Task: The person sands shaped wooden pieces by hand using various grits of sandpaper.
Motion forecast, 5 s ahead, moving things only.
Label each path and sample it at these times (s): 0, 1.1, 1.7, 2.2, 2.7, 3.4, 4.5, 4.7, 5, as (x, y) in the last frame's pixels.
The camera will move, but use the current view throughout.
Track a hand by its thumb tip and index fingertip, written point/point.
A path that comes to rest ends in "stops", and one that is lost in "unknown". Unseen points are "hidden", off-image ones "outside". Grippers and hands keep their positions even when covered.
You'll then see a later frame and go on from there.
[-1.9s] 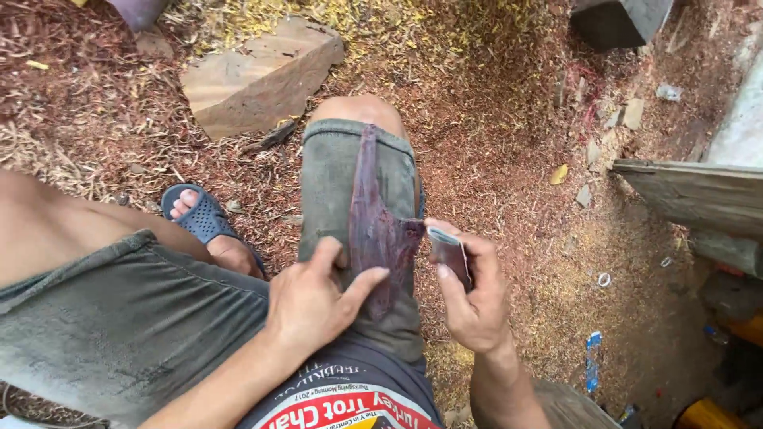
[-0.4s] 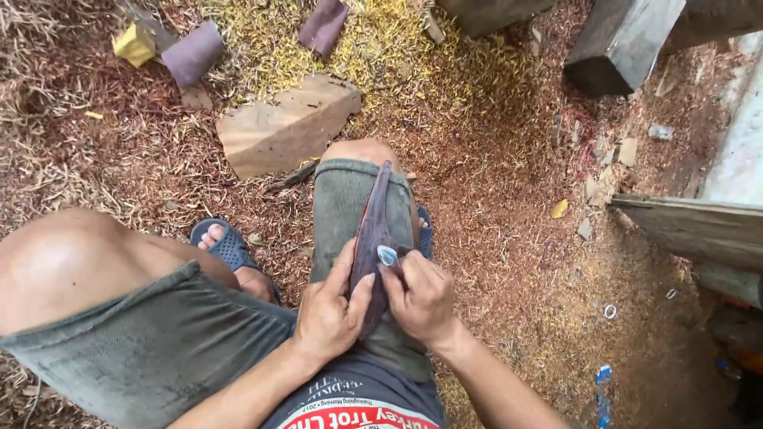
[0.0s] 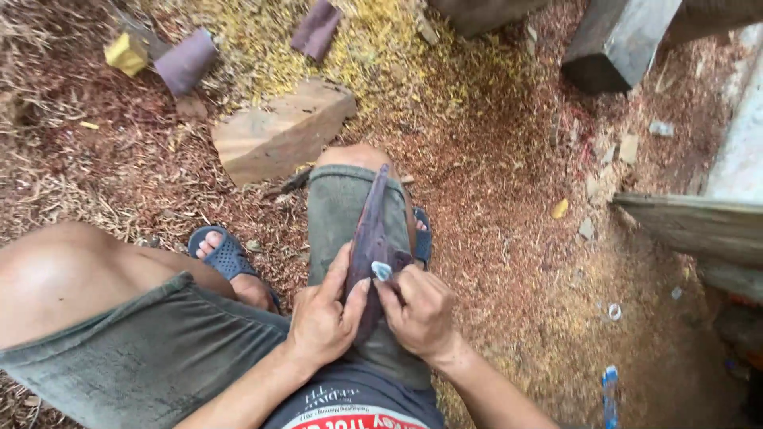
purple fin-shaped wooden piece: (374, 244) (401, 257) (364, 253) (365, 260) (358, 256) (363, 269) (369, 251) stops
folded maroon sandpaper: (385, 273) (475, 283) (399, 282) (406, 231) (398, 257) (399, 256) (436, 264) (408, 234) (404, 222)
left hand: (365, 285)/(348, 238) (397, 340)/(400, 297) (360, 223)/(346, 197) (350, 232)/(339, 215) (344, 231)/(336, 214) (353, 231)/(347, 213) (355, 222)/(343, 211) (362, 213)/(348, 204) (358, 212)/(345, 200)
right hand: (379, 278)/(394, 287) (460, 292)/(477, 261) (384, 292)/(397, 260) (387, 260)/(397, 231) (376, 278)/(384, 247) (386, 267)/(395, 239) (452, 243)/(433, 240) (393, 236)/(401, 238) (393, 222)/(400, 231)

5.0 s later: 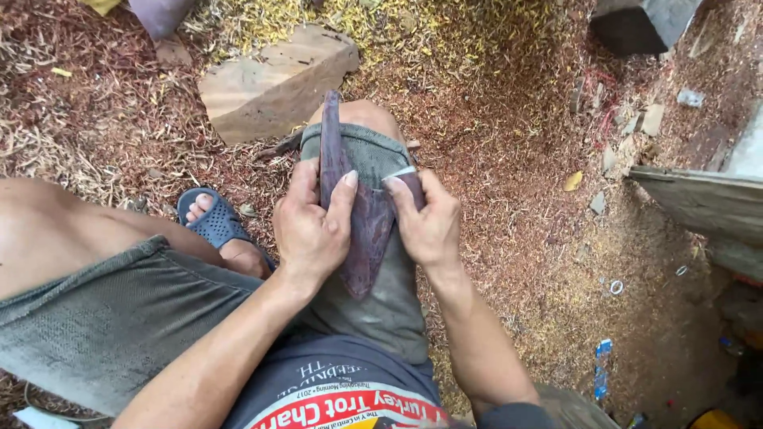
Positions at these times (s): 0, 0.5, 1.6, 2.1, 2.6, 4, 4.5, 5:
purple fin-shaped wooden piece: (362, 217) (354, 212) hidden hidden (167, 158) (340, 131) (344, 137) (350, 140)
folded maroon sandpaper: (404, 188) (385, 228) outside stops
curled purple sandpaper with pale blue backing: (160, 14) (160, 14) (160, 14) outside outside (360, 184) (360, 223) (388, 122)
right hand: (392, 188)/(400, 198) (370, 221)/(396, 220) outside outside outside (386, 191)/(365, 160) (385, 228)/(360, 204) (389, 170)/(377, 133)

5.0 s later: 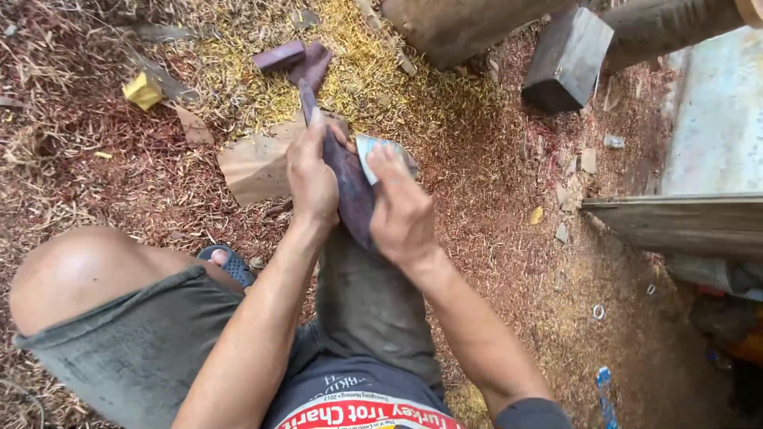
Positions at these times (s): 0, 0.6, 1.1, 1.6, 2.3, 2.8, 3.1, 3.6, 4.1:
purple fin-shaped wooden piece: (351, 185) (340, 202) (333, 197) (346, 181) (340, 198) (335, 202) (338, 200) (329, 193) (325, 221)
curled purple sandpaper with pale blue backing: (381, 158) (354, 175) (350, 250) (346, 222) (348, 247) (343, 234) (339, 244) (337, 208) (336, 185)
left hand: (314, 122)/(342, 142) (311, 118)/(334, 134) (294, 122)/(319, 135) (304, 113)/(331, 128) (313, 123)/(340, 135) (323, 125)/(345, 143) (319, 122)/(342, 141) (324, 126)/(350, 136) (325, 130)/(351, 146)
right hand: (383, 204)/(372, 176) (368, 218)/(348, 192) (373, 254)/(354, 235) (371, 250)/(347, 235) (361, 246)/(343, 229) (359, 248)/(344, 233) (356, 249)/(338, 232) (351, 244)/(336, 215) (351, 225)/(339, 194)

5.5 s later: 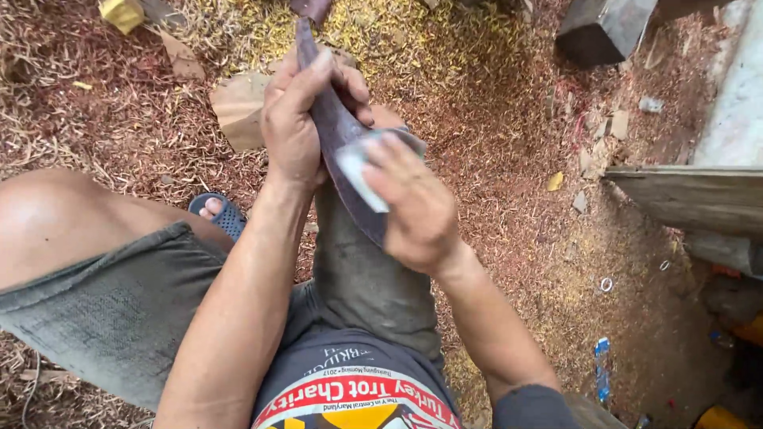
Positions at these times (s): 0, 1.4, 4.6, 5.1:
purple fin-shaped wooden piece: (341, 141) (356, 199) (407, 133) hidden
curled purple sandpaper with pale blue backing: (372, 167) (398, 179) hidden (268, 34)
left hand: (316, 56)/(337, 68) (337, 199)/(355, 224) (485, 246)/(442, 203) unknown
right hand: (398, 194)/(371, 167) (408, 172)/(400, 148) unknown

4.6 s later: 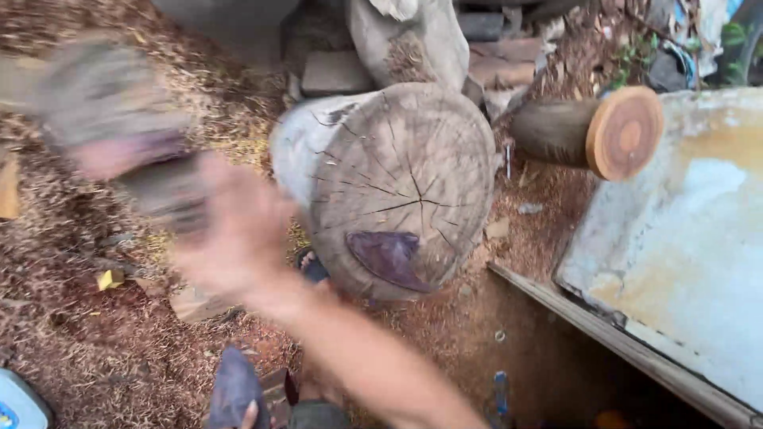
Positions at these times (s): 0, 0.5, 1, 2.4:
purple fin-shaped wooden piece: (236, 391) hidden hidden (383, 177)
purple fin-shaped wooden piece: (386, 256) (386, 256) (584, 201) (459, 130)
dark wood slab with reddish end: (167, 191) (132, 140) stops
gray wood slab with pink edge: (105, 107) (68, 153) stops
right hand: (187, 245)/(213, 158) (335, 316)/(375, 271) (538, 252)/(558, 240) (520, 367)/(516, 346)

